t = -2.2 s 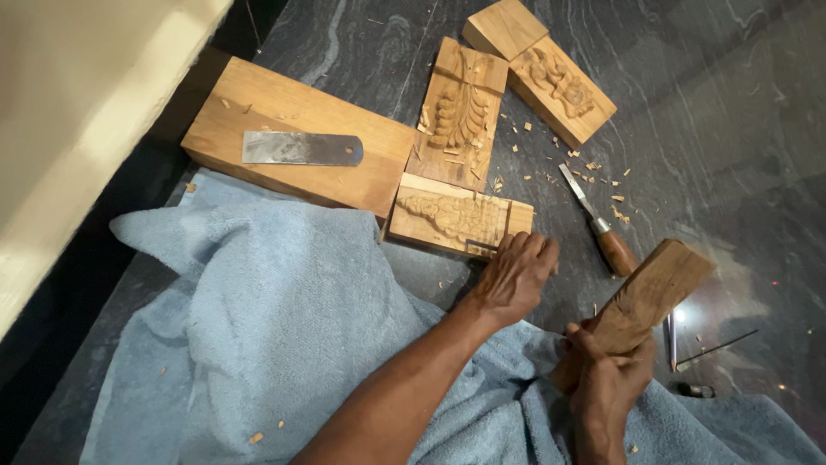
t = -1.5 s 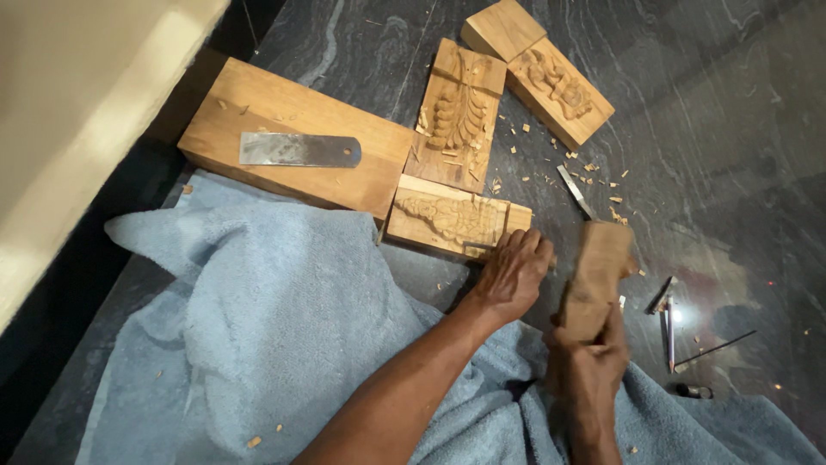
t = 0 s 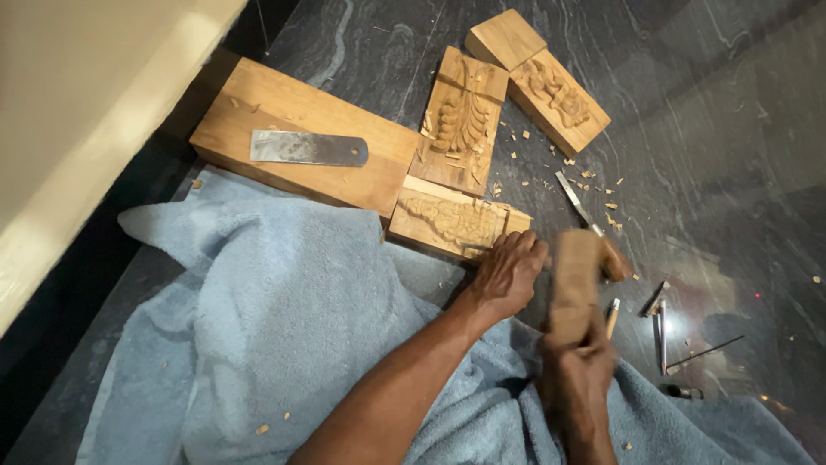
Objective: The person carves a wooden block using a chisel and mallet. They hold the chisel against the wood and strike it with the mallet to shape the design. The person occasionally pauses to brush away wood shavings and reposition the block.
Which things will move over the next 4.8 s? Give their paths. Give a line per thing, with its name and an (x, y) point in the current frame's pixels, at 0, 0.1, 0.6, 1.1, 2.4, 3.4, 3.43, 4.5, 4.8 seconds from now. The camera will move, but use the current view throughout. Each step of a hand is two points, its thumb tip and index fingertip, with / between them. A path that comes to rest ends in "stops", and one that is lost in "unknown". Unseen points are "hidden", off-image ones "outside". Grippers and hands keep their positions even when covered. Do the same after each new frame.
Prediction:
wooden block mallet: (570, 307) (572, 308) (613, 316) (607, 316) (563, 311) (574, 313) (567, 313) (579, 304) (578, 277)
narrow carving chisel with dark blade: (507, 256) (506, 256) (506, 270) (505, 267) (501, 261) (504, 262) (503, 262) (500, 259) (512, 275)
left hand: (525, 266)/(535, 262) (525, 264)/(532, 259) (532, 285)/(541, 283) (524, 274)/(537, 277) (518, 272)/(536, 269) (517, 275)/(535, 273) (517, 275)/(535, 272) (529, 278)/(528, 276) (542, 307)/(554, 277)
right hand: (546, 338)/(559, 302) (545, 334)/(566, 298) (574, 341)/(605, 313) (568, 340)/(602, 308) (536, 339)/(564, 296) (538, 343)/(562, 314) (537, 343)/(559, 312) (553, 305)/(550, 309) (552, 289)/(559, 283)

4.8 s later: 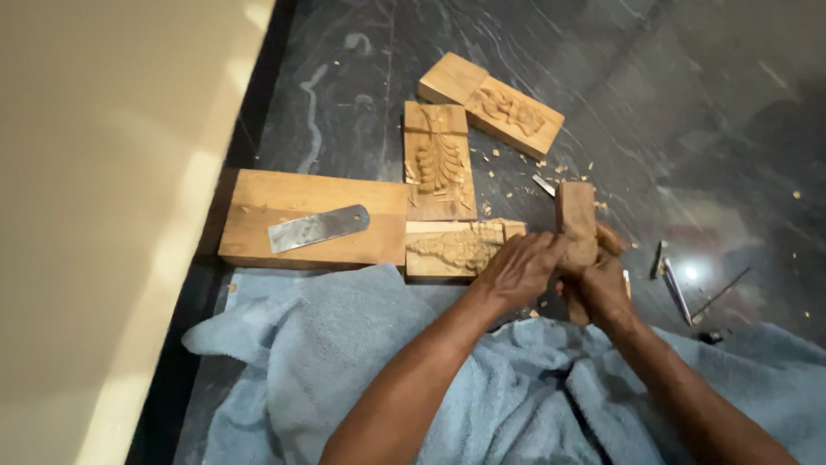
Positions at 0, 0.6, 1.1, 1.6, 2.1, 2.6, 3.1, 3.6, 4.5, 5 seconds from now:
wooden block mallet: (577, 245) (636, 297) (630, 298) (630, 301) (585, 308) (588, 308) (593, 303) (584, 306) (607, 305) (607, 304)
narrow carving chisel with dark blade: (519, 262) (528, 275) stops
left hand: (554, 281)/(555, 252) (557, 281)/(556, 280) (544, 281)/(548, 281) (548, 287)/(551, 283) (541, 285)/(552, 283) (546, 287)/(551, 281) (551, 288)/(554, 280) (546, 286)/(551, 281) (552, 294)/(553, 285) (548, 290)/(557, 286)
right hand: (558, 263)/(563, 255) (609, 318)/(622, 306) (603, 318)/(620, 303) (598, 324)/(618, 312) (567, 334)/(584, 315) (563, 333)/(581, 315) (566, 331)/(587, 312) (563, 332)/(587, 313) (574, 326)/(600, 314) (575, 326)/(601, 314)

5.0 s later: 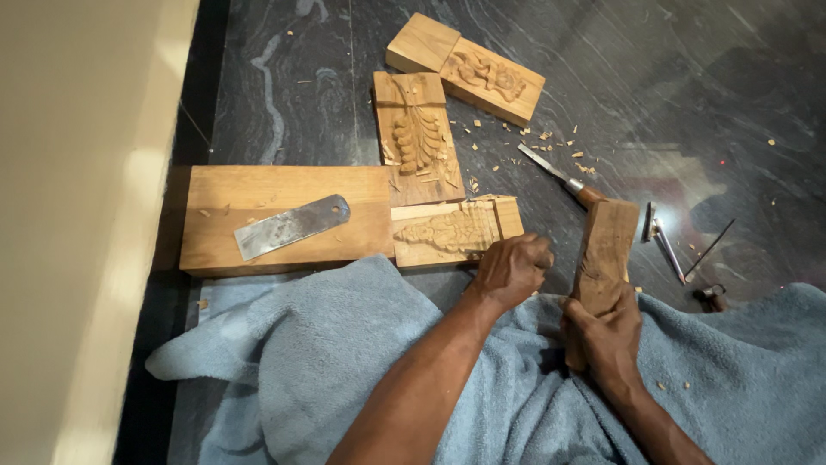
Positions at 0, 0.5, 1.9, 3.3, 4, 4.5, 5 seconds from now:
wooden block mallet: (599, 275) (578, 278) (586, 275) (584, 268) (570, 271) (578, 270) (571, 270)
left hand: (538, 267)/(548, 262) (532, 265)/(540, 261) (532, 265)/(534, 258) (540, 265)/(538, 262) (526, 257)/(529, 255) (531, 259)/(530, 255) (529, 252)/(532, 250)
right hand: (568, 301)/(593, 286) (549, 307)/(577, 291) (554, 300)/(585, 284) (552, 299)/(589, 279) (545, 305)/(578, 284) (547, 301)/(584, 277) (546, 300)/(585, 276)

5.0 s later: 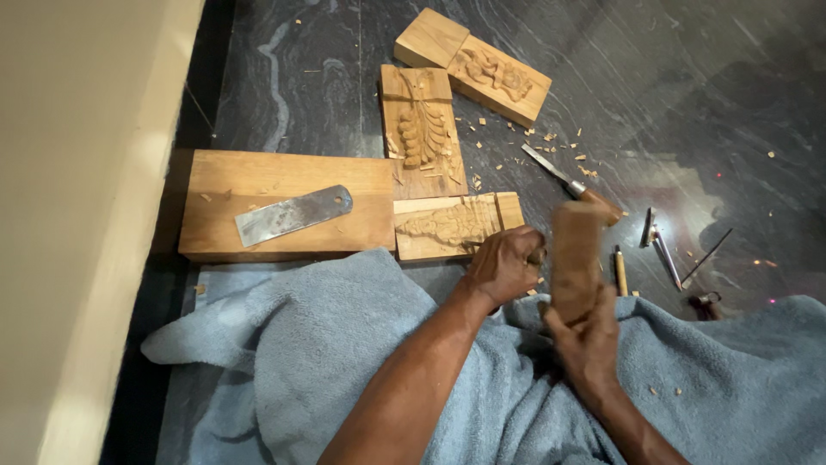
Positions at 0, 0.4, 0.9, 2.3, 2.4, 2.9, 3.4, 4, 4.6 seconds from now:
wooden block mallet: (573, 275) (586, 270) (566, 274) (590, 270) (590, 271) (592, 269) (579, 257) (597, 228) (590, 224)
narrow carving chisel with dark blade: (503, 251) (507, 248) (502, 249) (511, 248) (511, 249) (513, 245) (510, 236) (508, 227) (505, 222)
left hand: (532, 255)/(535, 254) (530, 256)/(534, 254) (529, 256)/(535, 253) (538, 257)/(541, 254) (537, 256)/(540, 255) (535, 250)/(542, 247) (532, 238)/(538, 231) (530, 222)/(536, 212) (526, 216)/(531, 207)
right hand: (546, 304)/(586, 282) (549, 302)/(583, 287) (544, 303)/(578, 285) (556, 300)/(594, 282) (555, 301)/(594, 283) (556, 300)/(592, 286) (561, 289)/(593, 254) (572, 263)/(598, 221) (570, 258)/(591, 219)

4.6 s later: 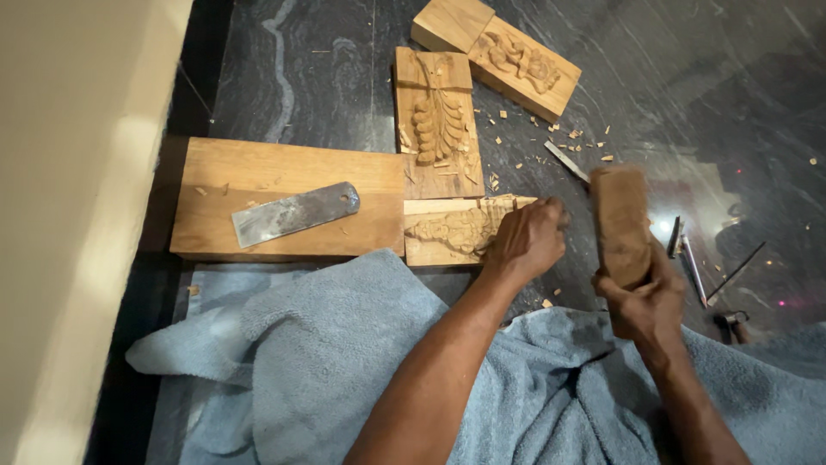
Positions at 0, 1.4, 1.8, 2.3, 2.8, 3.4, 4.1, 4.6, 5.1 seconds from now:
wooden block mallet: (623, 243) (593, 302) (596, 300) (600, 300) (600, 301) (609, 297) (597, 294) (613, 291) (611, 290)
narrow carving chisel with dark blade: (528, 232) (509, 311) (519, 294) (515, 276) (512, 270) (512, 269) stops
left hand: (552, 229)/(558, 219) (555, 297)/(557, 261) (557, 288)/(560, 253) (533, 288)/(549, 278) (535, 291)/(551, 279) (536, 287)/(549, 278) (534, 279)/(545, 273) stops
right hand: (599, 279)/(624, 237) (571, 321)/(572, 309) (572, 320)/(575, 307) (576, 322)/(580, 306) (577, 324)/(582, 306) (581, 326)/(591, 304) (574, 332)/(589, 295) (584, 324)/(602, 296) (581, 326)/(599, 297)

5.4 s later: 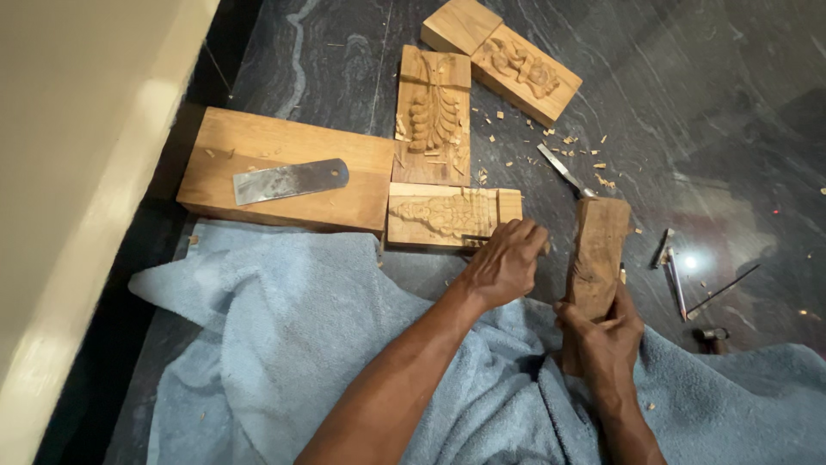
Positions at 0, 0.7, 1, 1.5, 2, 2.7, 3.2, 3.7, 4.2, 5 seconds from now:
wooden block mallet: (594, 275) (576, 270) (582, 271) (585, 269) (572, 271) (609, 287) (605, 289) (567, 284) (565, 282) (554, 280)
narrow carving chisel with dark blade: (506, 243) (504, 242) (504, 241) (506, 239) (503, 238) (508, 242) (506, 240) (501, 242) (498, 241) (490, 237)
right hand: (562, 306)/(581, 281) (559, 299)/(574, 273) (557, 302)/(572, 274) (558, 301)/(577, 269) (557, 304)/(576, 269) (570, 307)/(591, 298) (564, 311)/(587, 302) (544, 316)/(581, 293) (539, 315)/(580, 289) (533, 316)/(575, 288)

